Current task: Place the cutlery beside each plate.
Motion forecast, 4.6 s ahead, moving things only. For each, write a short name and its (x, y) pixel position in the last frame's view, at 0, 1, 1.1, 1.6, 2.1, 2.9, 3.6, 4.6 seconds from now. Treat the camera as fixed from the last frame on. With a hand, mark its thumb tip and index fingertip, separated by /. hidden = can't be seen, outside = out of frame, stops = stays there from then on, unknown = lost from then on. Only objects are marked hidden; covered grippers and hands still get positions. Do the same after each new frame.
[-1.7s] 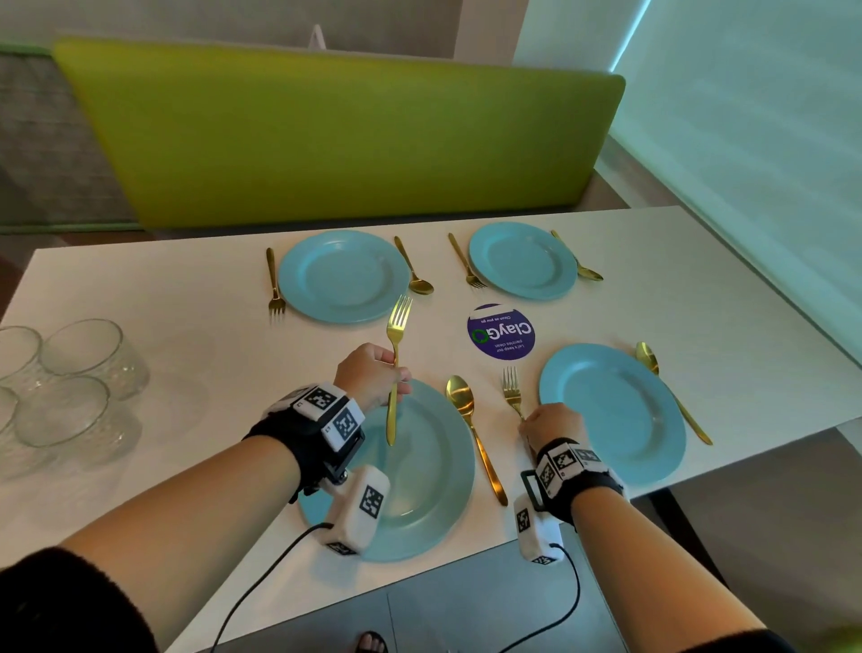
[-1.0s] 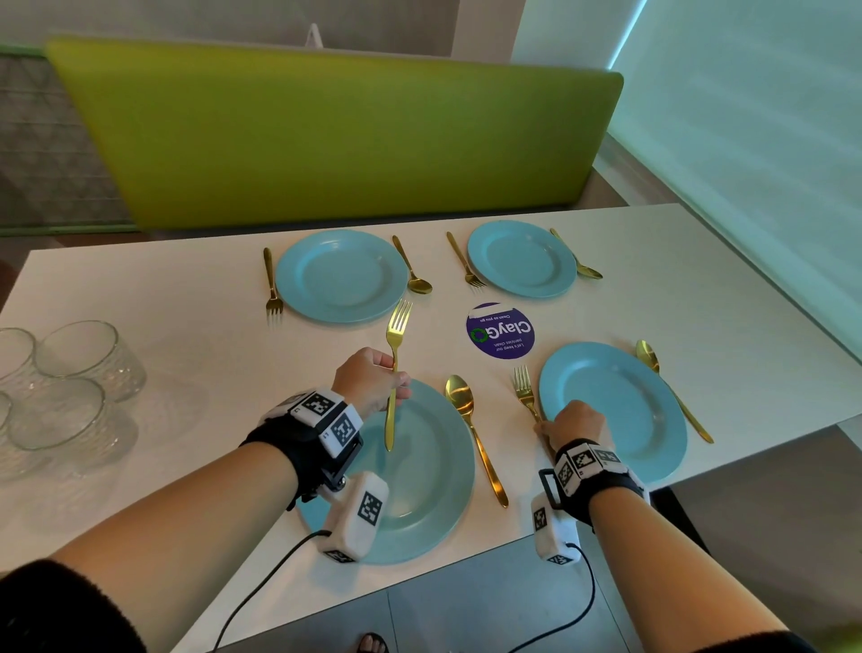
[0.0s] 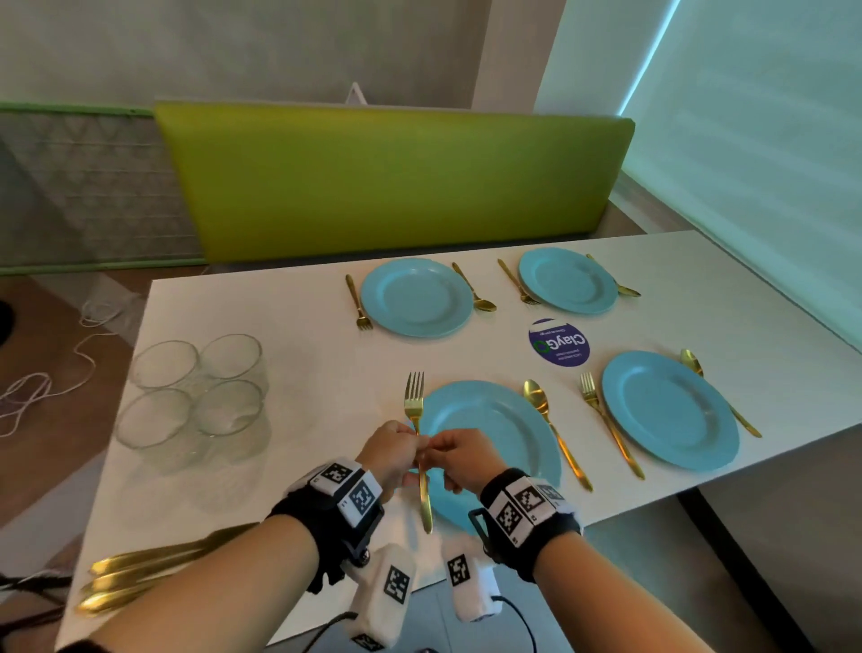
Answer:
gold fork: (420, 451) (326, 492) (328, 483) (352, 473) (352, 475) (300, 495) stops
gold table knife: (168, 555) (168, 555) (168, 555) (168, 555) (168, 555) (168, 555) (207, 538) (343, 477)
gold table knife: (162, 568) (162, 568) (162, 568) (162, 568) (162, 568) (162, 568) (157, 565) (169, 507)
gold table knife: (155, 579) (155, 579) (155, 579) (155, 579) (155, 579) (155, 579) (150, 569) (164, 511)
gold table knife: (141, 590) (141, 590) (141, 590) (141, 590) (141, 590) (141, 590) (137, 576) (148, 516)
left hand: (427, 438)/(421, 435) (279, 472)/(272, 478) (276, 472)/(271, 476) (268, 480)/(269, 479) (263, 485)/(265, 483) (176, 585)/(192, 543) (205, 532)/(217, 525) (275, 489)/(276, 495)
right hand: (423, 458)/(419, 461) (386, 484)/(394, 483) (386, 482)/(398, 480) (405, 474)/(433, 463) (404, 473)/(432, 462) (326, 510)/(345, 505) (312, 531)/(326, 530) (367, 488)/(378, 495)

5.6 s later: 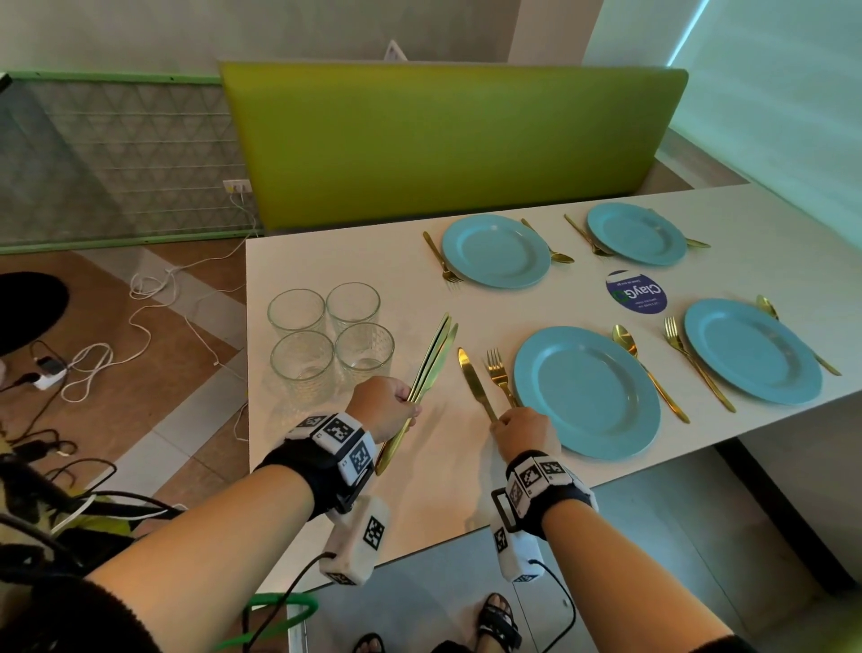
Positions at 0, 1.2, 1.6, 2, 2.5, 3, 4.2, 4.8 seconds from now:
gold table knife: (488, 405) (498, 400) (515, 424) stops
gold table knife: (414, 394) (410, 395) (417, 387) (477, 370) (569, 346) (663, 329) (680, 344) (681, 348)
gold table knife: (415, 396) (411, 396) (418, 388) (479, 372) (572, 347) (624, 304) stops
gold table knife: (414, 396) (410, 396) (417, 388) (477, 371) (571, 347) (621, 302) stops
left hand: (418, 405)/(417, 406) (415, 405)/(407, 399) (424, 396)/(421, 396) (484, 380)/(482, 382) (571, 371)/(571, 363) (620, 321)/(620, 320) (619, 314)/(620, 316) (612, 321)/(616, 319)
right hand: (497, 420)/(498, 428) (507, 412)/(509, 419) (529, 401)/(530, 418) (537, 383)/(540, 396) (567, 355)/(566, 362) (650, 340)/(649, 343) (697, 360)/(681, 362) (698, 366)/(685, 370)

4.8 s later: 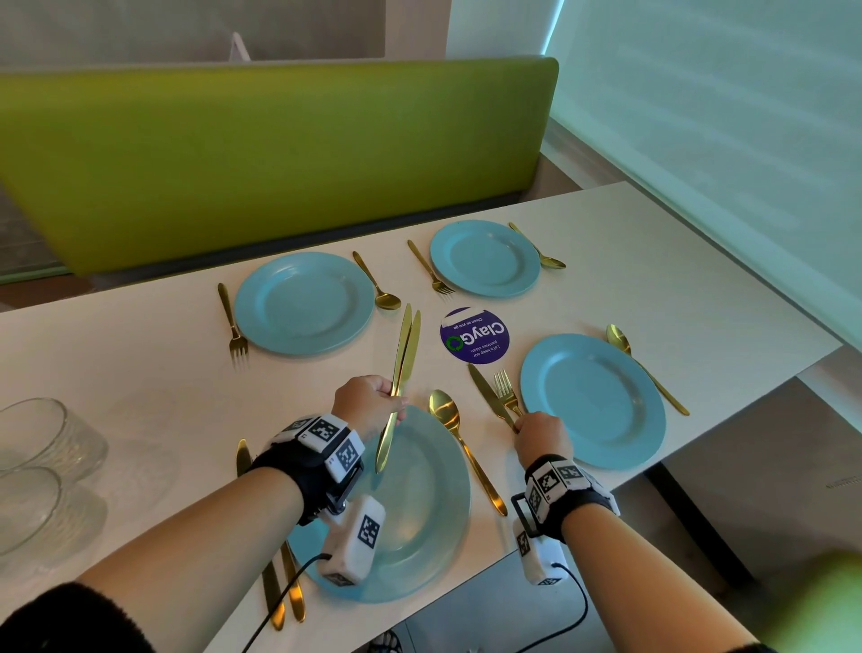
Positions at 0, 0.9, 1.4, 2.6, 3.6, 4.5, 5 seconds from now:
gold table knife: (505, 413) (507, 419) (507, 419) (514, 417) (503, 414) (500, 396) (500, 396)
gold table knife: (399, 388) (408, 384) (411, 400) (373, 398) (372, 399) (393, 282) (401, 271)
gold table knife: (395, 385) (404, 381) (401, 395) (363, 389) (365, 389) (283, 280) (256, 284)
left hand: (407, 400)/(405, 401) (419, 390)/(417, 393) (414, 404)/(412, 412) (371, 398)/(368, 403) (367, 406)/(371, 403) (290, 289)/(290, 285) (264, 291)/(262, 284)
right hand: (530, 429)/(522, 431) (543, 412)/(530, 411) (541, 430)/(528, 424) (520, 457)/(535, 433) (476, 413)/(484, 389) (407, 281)/(407, 284) unknown

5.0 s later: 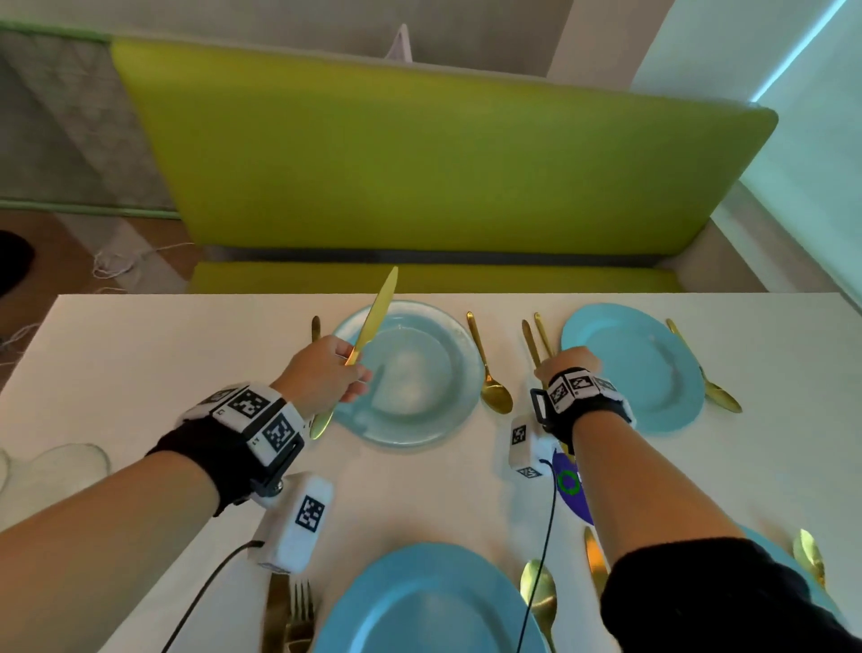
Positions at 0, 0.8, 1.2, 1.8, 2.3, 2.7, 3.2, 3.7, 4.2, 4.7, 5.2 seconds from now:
gold table knife: (527, 372) (536, 343) (533, 342) (542, 372) stops
gold table knife: (354, 354) (357, 352) (356, 358) (346, 443) (234, 467) (118, 491) (276, 358) (287, 345) (290, 338) (292, 337) (299, 383)
left hand: (361, 362)/(361, 358) (364, 359)/(365, 354) (361, 369)/(360, 363) (345, 480)/(340, 412) outside/(120, 456) (37, 523)/(65, 414) (65, 317)/(77, 302) (93, 313)/(105, 304) (105, 313)/(115, 305) (101, 315)/(111, 308) (75, 331)/(86, 323)

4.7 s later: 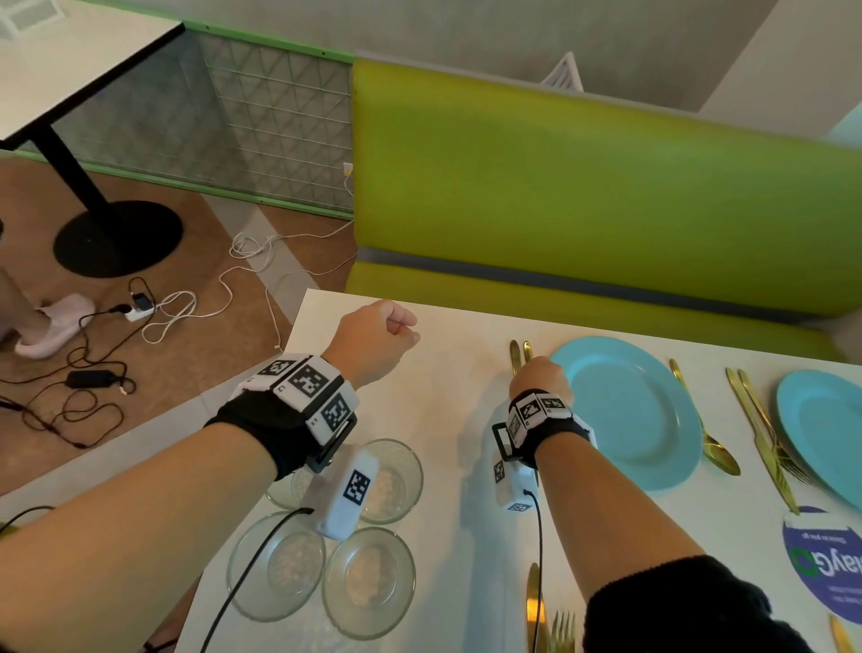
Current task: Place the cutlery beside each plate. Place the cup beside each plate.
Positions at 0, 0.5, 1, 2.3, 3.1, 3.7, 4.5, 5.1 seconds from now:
gold table knife: (516, 361) (521, 408) stops
clear drinking glass: (368, 582) (368, 582) (368, 582) (369, 629) outside outside outside outside
clear drinking glass: (277, 565) (277, 565) (277, 565) (274, 602) outside outside outside outside
left hand: (414, 327)/(414, 320) (418, 343)/(420, 336) (428, 609)/(431, 598) (309, 632)/(278, 538) outside/(706, 562) outside outside outside
right hand: (534, 375)/(531, 380) (557, 385)/(551, 390) (485, 575)/(494, 561) (346, 643)/(412, 563) outside outside outside outside

